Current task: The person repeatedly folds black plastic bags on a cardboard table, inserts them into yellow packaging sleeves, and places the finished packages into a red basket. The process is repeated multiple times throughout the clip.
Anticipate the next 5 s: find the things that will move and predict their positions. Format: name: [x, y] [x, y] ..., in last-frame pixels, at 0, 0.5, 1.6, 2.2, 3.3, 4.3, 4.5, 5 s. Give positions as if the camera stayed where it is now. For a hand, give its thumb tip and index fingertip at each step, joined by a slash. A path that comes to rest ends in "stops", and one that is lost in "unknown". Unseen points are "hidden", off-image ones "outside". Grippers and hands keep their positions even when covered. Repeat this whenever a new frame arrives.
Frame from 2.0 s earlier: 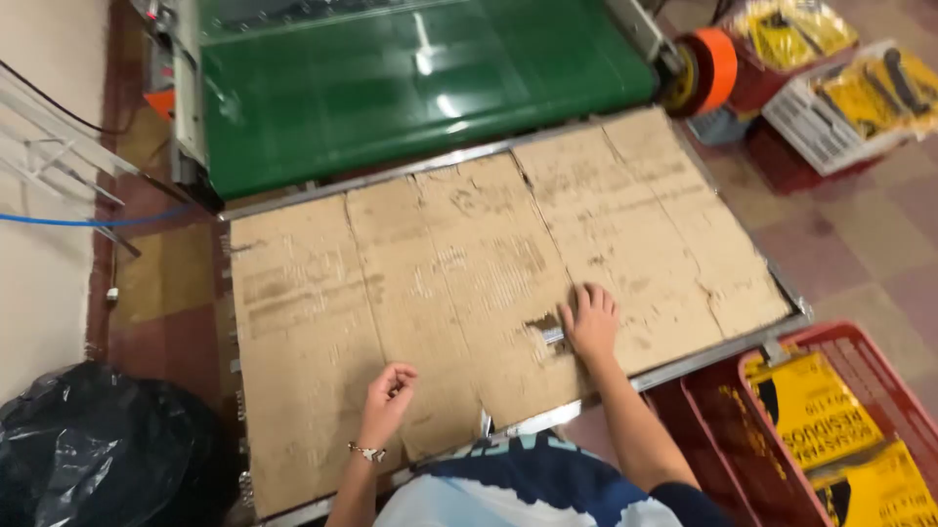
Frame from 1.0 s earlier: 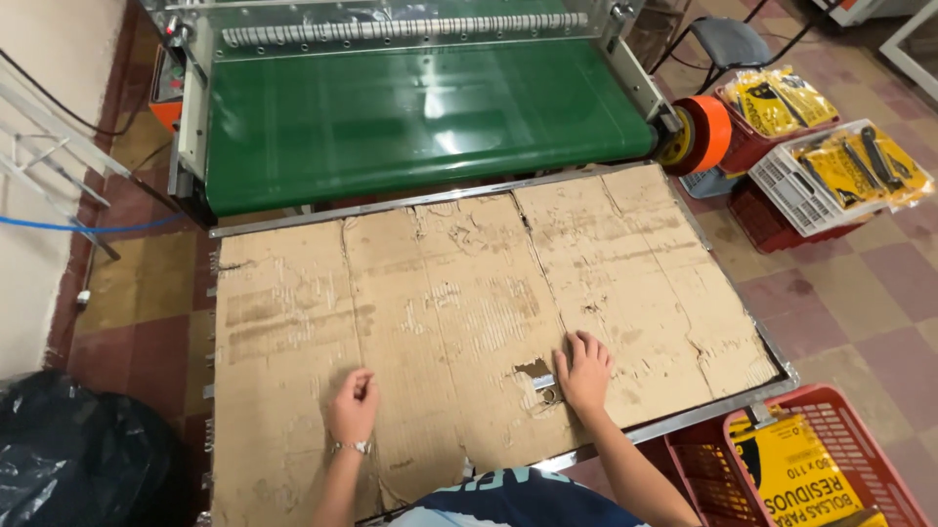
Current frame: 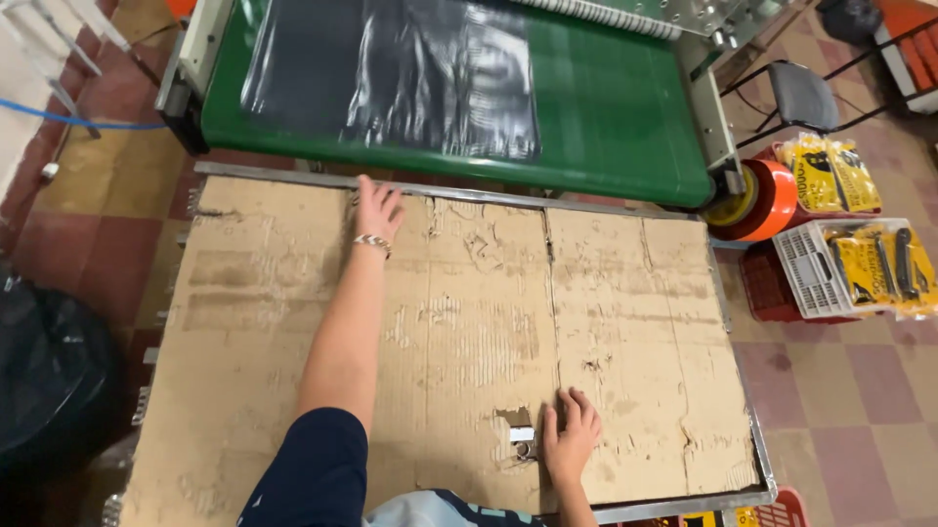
black plastic bag: [393, 76] [376, 190] [391, 267] [390, 336] [398, 328] [391, 353] [400, 360] [398, 330]
left hand: [357, 179]/[376, 178] [338, 302]/[319, 290] [221, 393]/[194, 401] [182, 511]/[178, 517] [332, 266]/[324, 227] [301, 253]/[294, 221] [272, 239]/[268, 228] [199, 241]/[216, 242]
right hand: [549, 408]/[559, 392] [505, 364]/[534, 336] [543, 392]/[546, 390] [555, 462]/[559, 469] [519, 237]/[529, 233] [495, 261]/[499, 231] [519, 258]/[523, 248] [597, 279]/[595, 275]

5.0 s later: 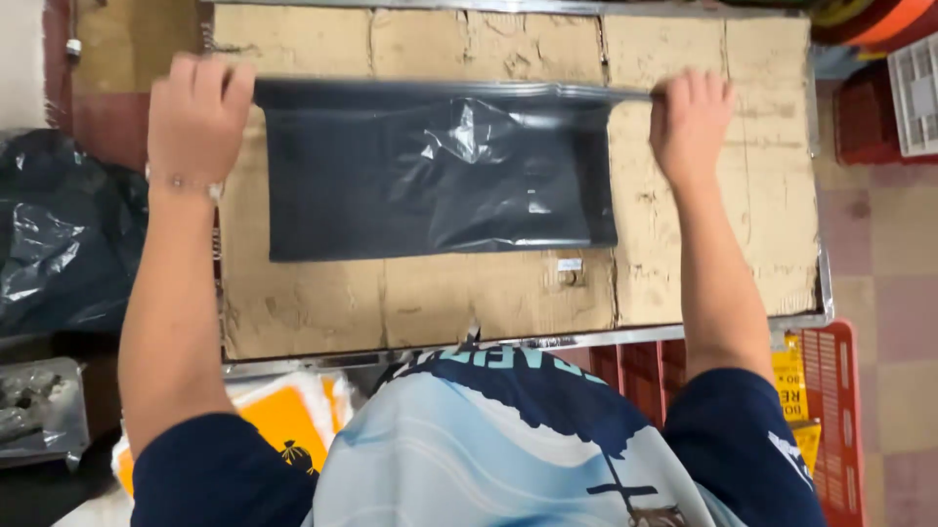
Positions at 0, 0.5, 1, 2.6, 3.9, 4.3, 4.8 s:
black plastic bag: [440, 168] [436, 192] [435, 196] [521, 211] [444, 231] [448, 226] [458, 242]
yellow printed packaging sleeve: [267, 436] [267, 436] [267, 436] [267, 436] [267, 436] outside outside
left hand: [220, 74]/[237, 75] [291, 265]/[299, 248] [382, 227]/[361, 190] [428, 201]/[415, 213] [265, 437]/[268, 444] [313, 435]/[310, 443] [152, 447]/[147, 442]
right hand: [662, 100]/[660, 94] [588, 258]/[598, 249] [540, 213]/[569, 177] [527, 270]/[514, 272] [490, 230]/[497, 216] [498, 229]/[502, 215] [505, 239]/[529, 222]

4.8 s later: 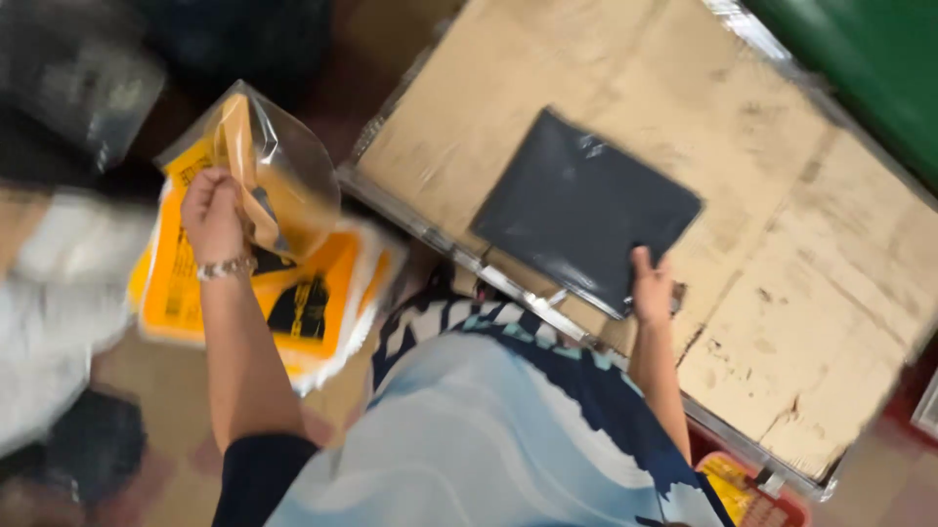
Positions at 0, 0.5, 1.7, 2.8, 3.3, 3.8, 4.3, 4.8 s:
black plastic bag: [586, 212] [622, 293] [590, 211] [608, 240] [688, 223] [768, 446] hidden hidden
yellow printed packaging sleeve: [264, 176] [564, 78] [588, 25] [715, 169] [740, 227] [834, 495] outside outside
left hand: [238, 184]/[237, 176] [585, 170]/[589, 162] [495, 148]/[497, 133] [554, 194]/[587, 184] [583, 271]/[603, 276] [594, 245]/[607, 249] [608, 278]/[611, 284] [588, 254]/[607, 251]
right hand: [636, 237]/[656, 240] [667, 338]/[664, 338] [588, 265]/[577, 264] [671, 272]/[656, 276] [631, 276]/[592, 266] [785, 460]/[753, 437] outside [690, 378]/[669, 381]

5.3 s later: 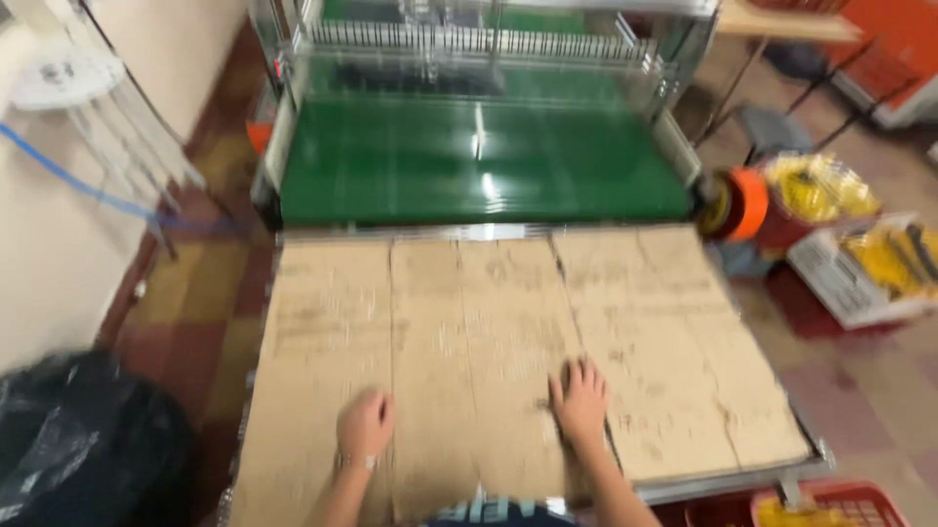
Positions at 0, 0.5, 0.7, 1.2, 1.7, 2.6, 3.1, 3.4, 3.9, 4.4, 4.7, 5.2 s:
black plastic bag: [418, 76] [418, 76] [418, 76] [418, 76] [418, 76] [418, 76] [418, 76] [418, 76] [418, 76] [422, 244] [399, 361] [422, 313]
left hand: [388, 394]/[382, 411] [386, 405]/[388, 408] [387, 406]/[387, 411] [385, 403]/[385, 410] [386, 406]/[386, 409] [379, 400]/[378, 406] [413, 330]/[414, 333] [420, 263]/[419, 273] [402, 228]/[417, 234] [377, 330]/[381, 335] [363, 327]/[377, 315] [347, 265]/[332, 246]
right hand: [551, 375]/[570, 357] [553, 379]/[569, 362] [553, 379]/[569, 361] [553, 377]/[567, 360] [551, 379]/[567, 363] [546, 377]/[562, 358] [545, 380]/[561, 362] [546, 384]/[560, 365] [552, 383]/[567, 364] [545, 368]/[576, 340] [574, 381]/[568, 373] [573, 333]/[577, 335]

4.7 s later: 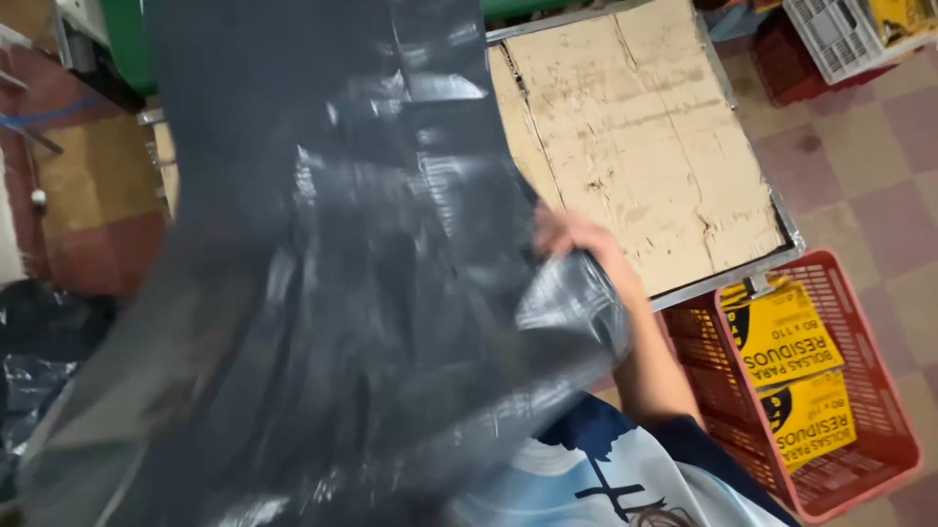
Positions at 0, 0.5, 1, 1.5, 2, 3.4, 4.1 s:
black plastic bag: [344, 271] [354, 196] [340, 205] [360, 235] [390, 204] [399, 234] [422, 209]
left hand: [289, 232]/[304, 209] [240, 148]/[209, 123] [266, 350]/[263, 357] [317, 303]/[287, 297] [417, 188]/[397, 151] [294, 188]/[273, 158] [189, 222]/[201, 234]
right hand: [555, 225]/[548, 215] [550, 167]/[554, 168] [571, 241]/[575, 246] [572, 247]/[588, 239] [487, 85]/[499, 44] [474, 171]/[471, 134] [580, 136]/[576, 132]

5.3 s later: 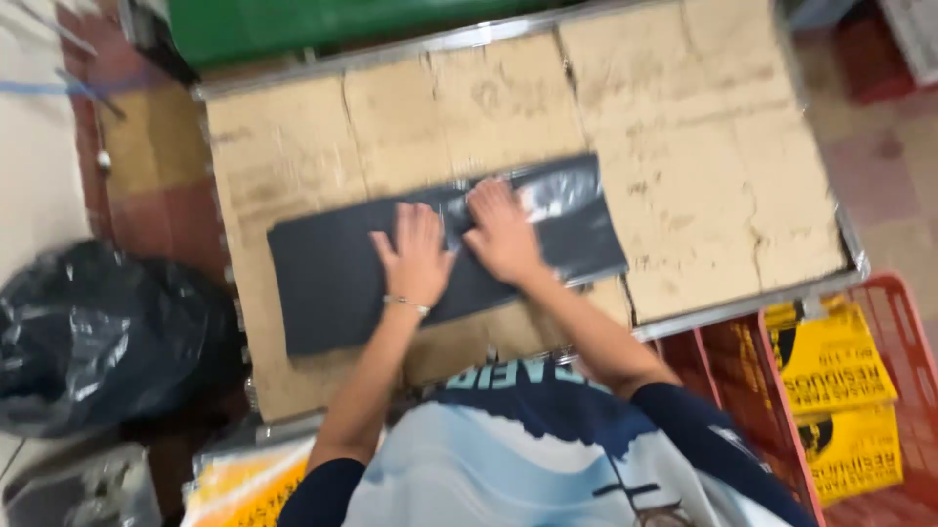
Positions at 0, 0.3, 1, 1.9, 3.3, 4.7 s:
black plastic bag: [447, 256] [445, 250] [449, 267] [531, 241] [460, 245] [568, 297]
yellow printed packaging sleeve: [246, 498] [246, 498] [246, 498] [246, 498] outside [333, 156]
left hand: [443, 251]/[424, 213] [408, 231]/[378, 191] [440, 360]/[432, 351] [457, 231]/[440, 232] [360, 480]/[364, 486] [389, 222]/[390, 213]
right hand: [472, 228]/[478, 189] [484, 204]/[497, 160] [431, 359]/[419, 337] [548, 305]/[554, 312] [498, 233]/[507, 214] [625, 297]/[624, 292]

